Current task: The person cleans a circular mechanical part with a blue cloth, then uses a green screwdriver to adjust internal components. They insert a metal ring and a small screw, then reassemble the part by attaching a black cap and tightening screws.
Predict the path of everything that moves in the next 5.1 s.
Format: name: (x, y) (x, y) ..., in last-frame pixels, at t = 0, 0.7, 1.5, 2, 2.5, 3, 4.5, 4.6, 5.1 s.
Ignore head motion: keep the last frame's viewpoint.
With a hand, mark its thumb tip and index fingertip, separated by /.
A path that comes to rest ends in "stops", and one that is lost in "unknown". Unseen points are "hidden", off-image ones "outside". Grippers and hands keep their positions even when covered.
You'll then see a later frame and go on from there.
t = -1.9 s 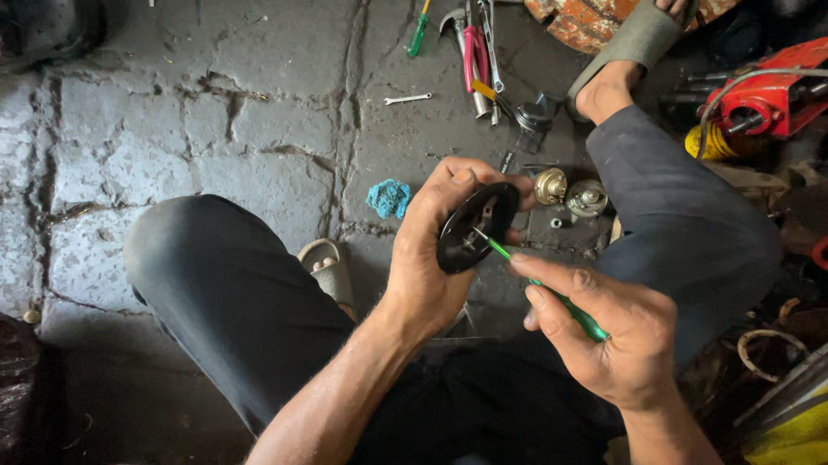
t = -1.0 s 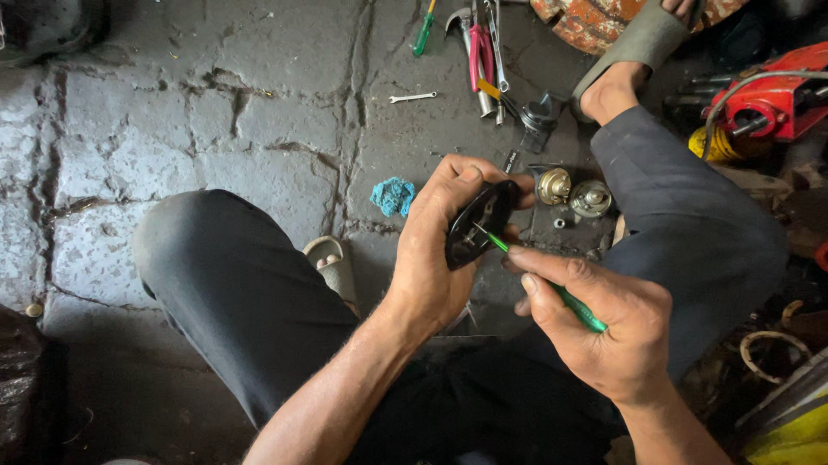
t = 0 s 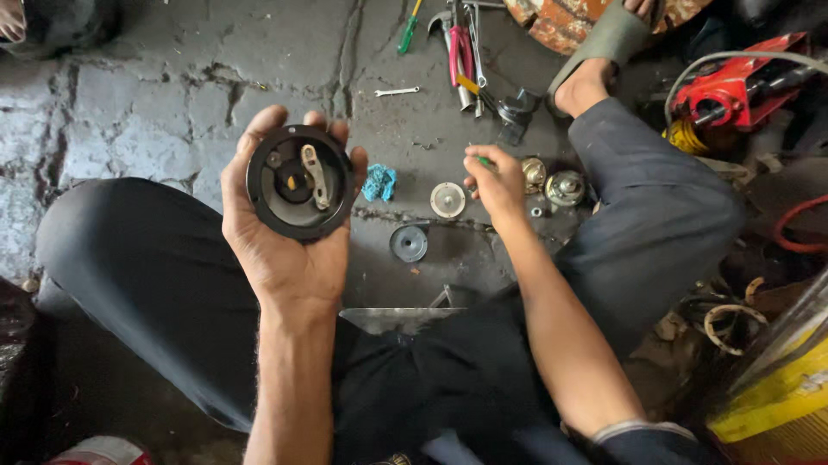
round black horn housing: (300, 182) (282, 156) (292, 156) (334, 141) hidden hidden (359, 157) stops
small green screwdriver: (484, 161) hidden hidden hidden (377, 169) (377, 169) hidden hidden hidden
metal diaphragm disc with beige rim: (448, 199) (448, 199) (435, 179) (384, 143) (365, 156) (373, 151) (387, 146) stops
left hand: (242, 145)/(273, 118) (236, 135)/(260, 122) (250, 142)/(271, 123) (291, 126)/(331, 104) (308, 133)/(340, 114) (322, 125)/(357, 107) (336, 115)/(367, 95) (336, 117)/(367, 95) (338, 121)/(369, 100)
right hand: (465, 156)/(465, 147) (462, 217)/(475, 199) (429, 168)/(432, 160) (385, 138)/(377, 107) (371, 124)/(361, 95) (367, 143)/(357, 122) (369, 190)/(368, 92) stops

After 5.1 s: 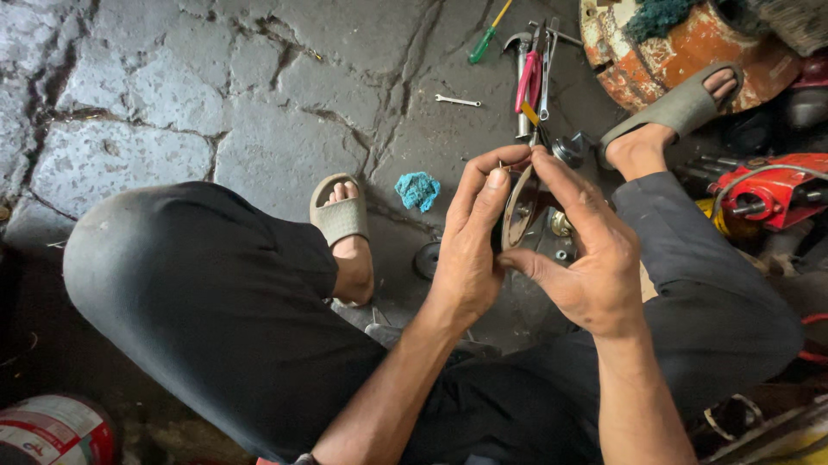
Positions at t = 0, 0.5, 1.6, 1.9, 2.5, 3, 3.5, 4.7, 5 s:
metal diaphragm disc with beige rim: (519, 208) (514, 216) (510, 218) (515, 220) (519, 230) (521, 223) (520, 221) (531, 219) (532, 220)
left hand: (494, 174)/(524, 154) (475, 176)/(520, 152) (475, 176)/(517, 161) (483, 176)/(528, 168) (492, 182)/(539, 184) (489, 175)/(535, 178) (486, 173)/(537, 176) (480, 173)/(544, 167) (485, 176)/(545, 167)
right hand: (497, 256)/(541, 160) (488, 264)/(528, 174) (503, 267)/(513, 173) (510, 271)/(517, 174) (526, 279)/(507, 189) (534, 237)/(547, 210) (528, 226)/(532, 214) (534, 227)/(541, 212) (537, 224)/(543, 211)

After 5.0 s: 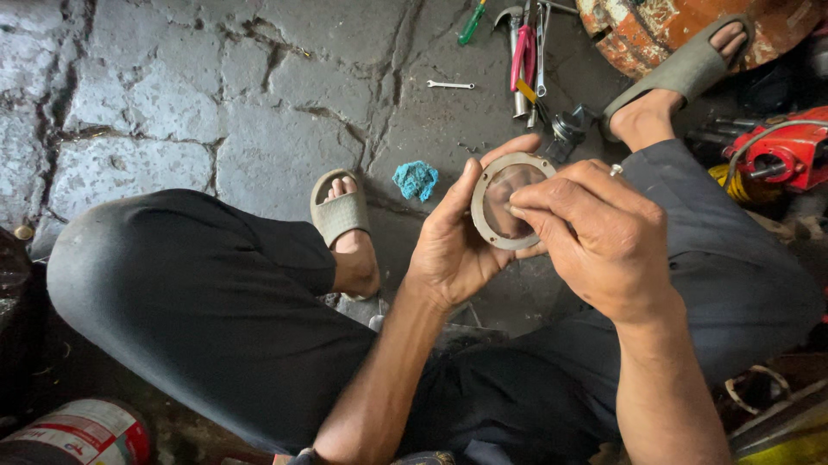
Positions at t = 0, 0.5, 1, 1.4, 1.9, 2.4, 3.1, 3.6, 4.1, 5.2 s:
round black horn housing: hidden hidden hidden hidden hidden hidden hidden hidden (450, 180) (536, 192)
metal diaphragm disc with beige rim: (514, 200) (505, 193) (456, 167) (436, 160) (420, 159) (408, 156) hidden hidden hidden hidden
black snail-shaped horn cover: hidden hidden hidden (452, 249) (447, 245) (505, 143) (462, 157) (463, 167) (496, 178) hidden
left hand: (464, 159)/(526, 144) (465, 163)/(493, 140) (413, 145)/(437, 125) (385, 143)/(413, 113) (373, 142)/(398, 112) (358, 143)/(382, 111) (402, 144)/(426, 114) (400, 151)/(428, 113) (432, 173)/(457, 116) (541, 247)/(592, 197)
right hand: (518, 204)/(522, 191) (515, 196)/(517, 183) (575, 159)/(573, 151) (449, 222)/(460, 209) (452, 230)/(451, 226) (529, 171)/(530, 165) (510, 208)/(517, 203) (510, 214)/(517, 207) (540, 225)/(541, 202) (570, 219)/(564, 174)

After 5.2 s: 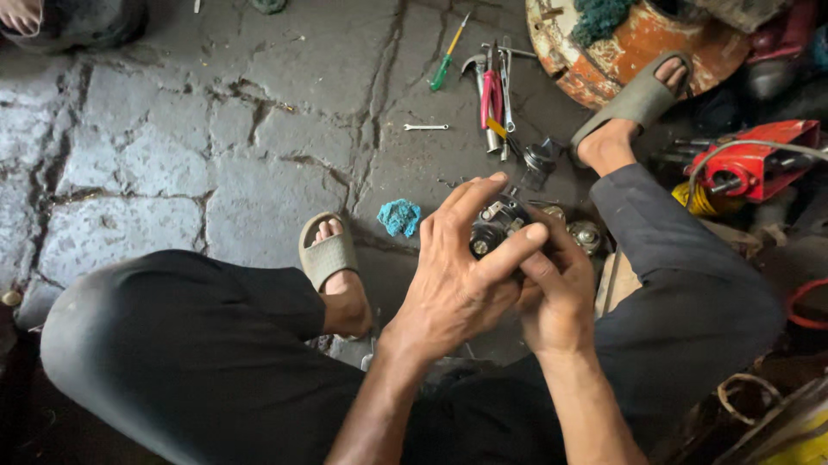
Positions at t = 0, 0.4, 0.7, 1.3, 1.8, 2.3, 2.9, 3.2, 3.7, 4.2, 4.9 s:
round black horn housing: (495, 227) (508, 251) (516, 261) (500, 248) (498, 255) (498, 255) (498, 255) (492, 258) (478, 255) (686, 239) (720, 292)
metal diaphragm disc with beige rim: hidden hidden hidden hidden hidden hidden hidden hidden hidden (467, 250) (481, 261)
black snail-shaped horn cover: hidden hidden (468, 292) (449, 292) (444, 301) (444, 302) (444, 302) (442, 309) (429, 303) (423, 301) (435, 314)
left hand: (507, 276)/(539, 230) (522, 303)/(503, 181) (476, 245)/(511, 180) (433, 232)/(485, 180) (431, 243)/(489, 183) (430, 242)/(489, 179) (432, 243)/(487, 186) (422, 268)/(479, 192) (412, 261)/(454, 210) (391, 244)/(446, 188) (404, 257)/(461, 200)
right hand: (528, 250)/(521, 208) (536, 264)/(531, 225) (554, 255)/(527, 219) (497, 286)/(539, 196) (471, 298)/(522, 214) (471, 300)/(516, 219) (466, 296)/(514, 220) (464, 305)/(523, 206) (451, 305)/(509, 198) (783, 278)/(715, 191) (685, 292)/(747, 275)

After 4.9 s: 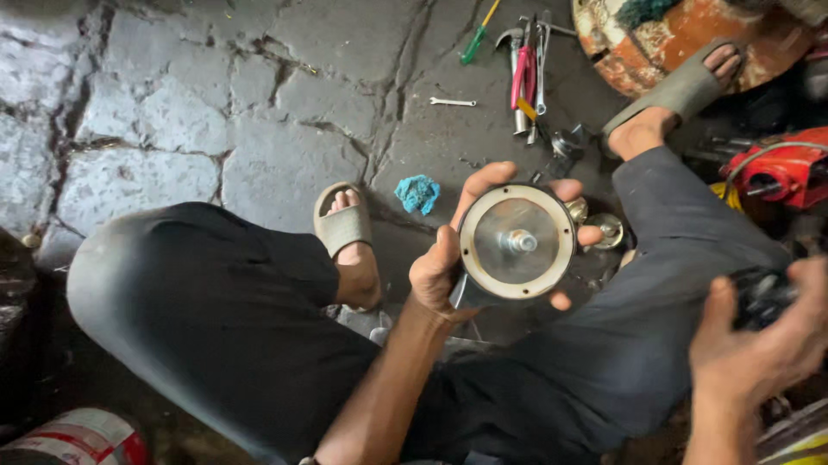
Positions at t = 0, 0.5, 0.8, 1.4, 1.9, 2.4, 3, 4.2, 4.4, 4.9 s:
round black horn housing: (761, 297) (800, 277) (760, 267) (758, 270) (588, 160) (381, 27) stops
metal diaphragm disc with beige rim: (517, 242) (523, 239) (520, 238) (525, 239) (526, 235) (460, 198) (521, 225) (525, 230) stops
black snail-shaped horn cover: (467, 292) (473, 289) (472, 289) (476, 288) (478, 285) (436, 259) (473, 272) (475, 277) stops
left hand: (437, 230)/(501, 175) (445, 227)/(510, 170) (442, 227)/(506, 166) (447, 226)/(512, 169) (453, 227)/(511, 173) (383, 207)/(433, 139) (463, 231)/(518, 149) (462, 226)/(522, 150) stops
right hand: (717, 294)/(790, 282) (756, 265)/(801, 246) (765, 251)/(784, 230) (769, 261)/(815, 248) (589, 239)/(621, 205) (701, 213)/(719, 193) (523, 241)/(535, 210) (520, 243)/(536, 226) stops

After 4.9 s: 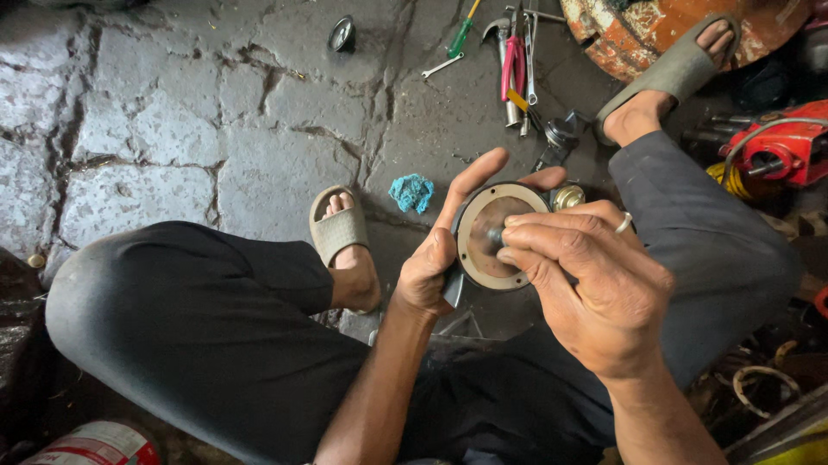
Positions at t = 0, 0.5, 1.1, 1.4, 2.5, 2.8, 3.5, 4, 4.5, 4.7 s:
metal diaphragm disc with beige rim: (503, 235) (503, 238) (503, 238) (502, 238) (497, 237) (496, 236) (495, 234) (450, 207) (427, 159) (423, 162)
black snail-shaped horn cover: (454, 287) (454, 288) (454, 288) (453, 289) (451, 287) (450, 286) (449, 284) (431, 263) (390, 167) (387, 173)
left hand: (433, 238)/(501, 148) (436, 241)/(501, 151) (435, 242)/(502, 150) (437, 237)/(502, 150) (431, 238)/(494, 151) (424, 235)/(492, 150) (419, 227)/(491, 153) (439, 221)/(438, 158) (397, 172)/(419, 143) (403, 161)/(409, 150)
right hand: (502, 249)/(514, 229) (503, 249)/(516, 232) (503, 249)/(516, 232) (502, 249)/(515, 232) (499, 246)/(508, 227) (499, 243)/(507, 224) (497, 242)/(504, 221) (455, 219)/(455, 192) (406, 55)/(407, 65) (334, 13)/(350, 20)

